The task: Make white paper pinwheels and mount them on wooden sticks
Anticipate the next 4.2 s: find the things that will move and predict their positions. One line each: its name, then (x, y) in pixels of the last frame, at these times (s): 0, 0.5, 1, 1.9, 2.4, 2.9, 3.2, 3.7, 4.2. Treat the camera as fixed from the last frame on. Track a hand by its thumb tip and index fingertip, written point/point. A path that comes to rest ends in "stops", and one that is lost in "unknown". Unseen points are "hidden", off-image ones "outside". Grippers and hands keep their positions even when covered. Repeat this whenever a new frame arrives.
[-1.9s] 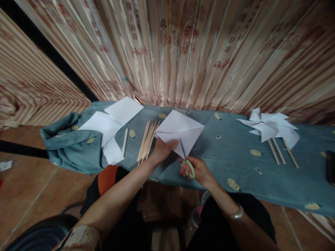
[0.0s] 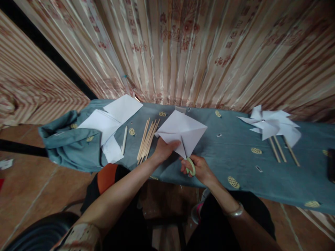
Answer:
white paper square with diagonal cuts: (181, 132) (180, 131) (181, 132) (179, 130) (173, 127) (186, 148) (187, 156) (186, 135) (169, 125)
green-handled scissors: (188, 158) (187, 158) (187, 158) (187, 160) (200, 169) (224, 148) (215, 148) (216, 143) (191, 151)
left hand: (181, 142)/(176, 136) (180, 142)/(176, 135) (180, 142)/(177, 137) (179, 140)/(174, 131) (171, 136)/(167, 126) (176, 153)/(175, 145) (181, 156)/(179, 152) (178, 141)/(179, 137) (159, 125)/(161, 124)
right hand: (179, 161)/(181, 164) (179, 161)/(179, 163) (179, 161)/(181, 164) (180, 164)/(180, 167) (194, 178)/(196, 178) (214, 151)/(212, 147) (202, 156)/(204, 150) (202, 143)/(204, 143) (185, 153)/(182, 154)

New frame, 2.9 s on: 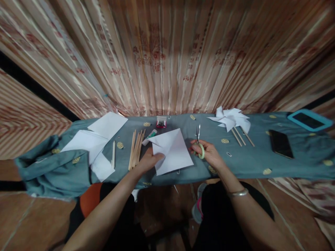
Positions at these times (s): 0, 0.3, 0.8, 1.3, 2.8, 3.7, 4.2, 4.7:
white paper square with diagonal cuts: (171, 151) (173, 156) (169, 139) (154, 133) (144, 128) (145, 128) (152, 131) (154, 132)
green-handled scissors: (198, 143) (192, 145) (192, 141) (175, 151) (174, 164) (173, 162) stops
left hand: (164, 156)/(162, 150) (167, 157)/(166, 155) (162, 145)/(163, 142) (145, 135)/(147, 133) (138, 133)/(139, 129) (137, 133)/(138, 130) (143, 135)/(143, 131) (144, 135)/(146, 133)
right hand: (191, 146)/(191, 145) (183, 153)/(186, 149) (182, 143)/(185, 143) (170, 154)/(169, 156) (168, 170)/(169, 173) (167, 165)/(169, 169) stops

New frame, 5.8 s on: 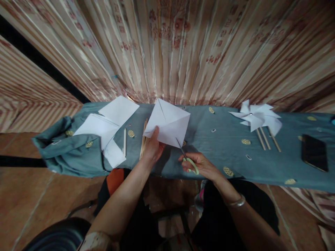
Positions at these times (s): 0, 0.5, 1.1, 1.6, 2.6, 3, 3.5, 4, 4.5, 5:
white paper square with diagonal cuts: (167, 123) (167, 123) (170, 125) (170, 125) (173, 127) (176, 129) stops
left hand: (157, 127)/(159, 124) (157, 127)/(159, 124) (160, 129)/(159, 124) (161, 129)/(160, 124) (163, 131)/(163, 127) stops

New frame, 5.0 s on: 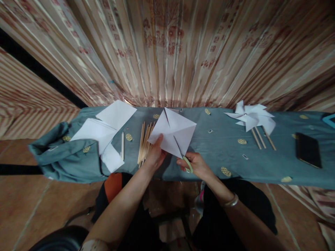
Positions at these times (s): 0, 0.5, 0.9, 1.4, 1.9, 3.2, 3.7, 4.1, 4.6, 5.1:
white paper square with diagonal cuts: (172, 132) (161, 130) (180, 156) (180, 153) (175, 146) (167, 131) (166, 131) (166, 131) (168, 133) (169, 134)
green-handled scissors: (184, 157) (199, 161) (208, 145) (202, 146) (196, 148) (186, 163) stops
left hand: (162, 135)/(162, 132) (152, 131)/(152, 129) (173, 150)/(171, 148) (168, 144)/(171, 146) (177, 151)/(172, 143) (169, 141)/(160, 129) (167, 140)/(163, 132) (167, 140)/(164, 133) (168, 141)/(165, 137) (169, 142)/(165, 135)
right hand: (175, 162)/(178, 163) (191, 164)/(192, 163) (197, 153)/(199, 146) (192, 153)/(192, 148) (186, 148)/(185, 146) (180, 166)/(179, 170) stops

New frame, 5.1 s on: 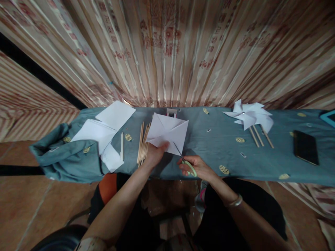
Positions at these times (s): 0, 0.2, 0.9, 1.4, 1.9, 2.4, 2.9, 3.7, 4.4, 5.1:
white paper square with diagonal cuts: (167, 133) (168, 133) (170, 135) (172, 135) (172, 136) (172, 136) (172, 136) (171, 136) (162, 131) (182, 153)
green-handled scissors: (185, 161) (185, 161) (185, 160) (185, 160) (185, 160) (185, 160) (185, 159) (185, 159) (197, 155) (216, 145)
left hand: (168, 142)/(164, 135) (169, 142)/(166, 137) (170, 144)/(166, 136) (170, 144)/(166, 136) (171, 145)/(167, 136) (171, 146)/(167, 138) (172, 146)/(168, 138) (171, 146)/(166, 135) (165, 140)/(160, 132) (183, 158)/(179, 147)
right hand: (178, 166)/(179, 168) (178, 166)/(179, 168) (178, 167)/(179, 167) (178, 167)/(180, 166) (177, 167)/(181, 166) (177, 166)/(181, 167) (176, 166)/(181, 167) (176, 164)/(182, 167) (192, 160)/(195, 156) (219, 149)/(220, 147)

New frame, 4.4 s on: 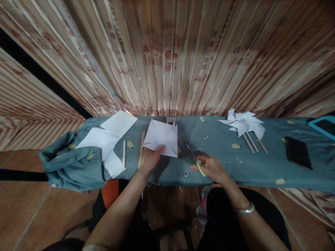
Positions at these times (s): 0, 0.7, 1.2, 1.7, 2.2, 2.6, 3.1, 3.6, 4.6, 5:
white paper square with diagonal cuts: (162, 137) (181, 157) (179, 155) (178, 158) stops
green-handled scissors: (196, 160) (214, 151) stops
green and white glue stick: hidden (161, 137) (161, 137) (161, 137) (161, 137) (161, 137) (161, 137) (160, 137) (186, 148) (190, 146)
white glue stick cap: hidden (155, 143) (155, 143) (155, 143) (155, 143) (155, 143) (155, 143) (154, 143) (178, 153) (162, 148)
left hand: (165, 146)/(161, 139) (183, 163)/(179, 153) (175, 169)/(181, 161) (176, 172)/(179, 162) (170, 175)/(171, 162) (169, 176)/(169, 162) (163, 176)/(163, 162) (157, 144)/(155, 138) (181, 157)/(179, 150) (164, 149)/(166, 144)
right hand: (191, 165)/(194, 162) (216, 155)/(217, 153) (184, 166)/(178, 159) (190, 162)/(189, 155) (198, 160)/(196, 154) (199, 156)/(197, 156) (199, 152)/(198, 155) (190, 148)/(188, 151) (186, 146)/(182, 148) (193, 142)/(187, 145)

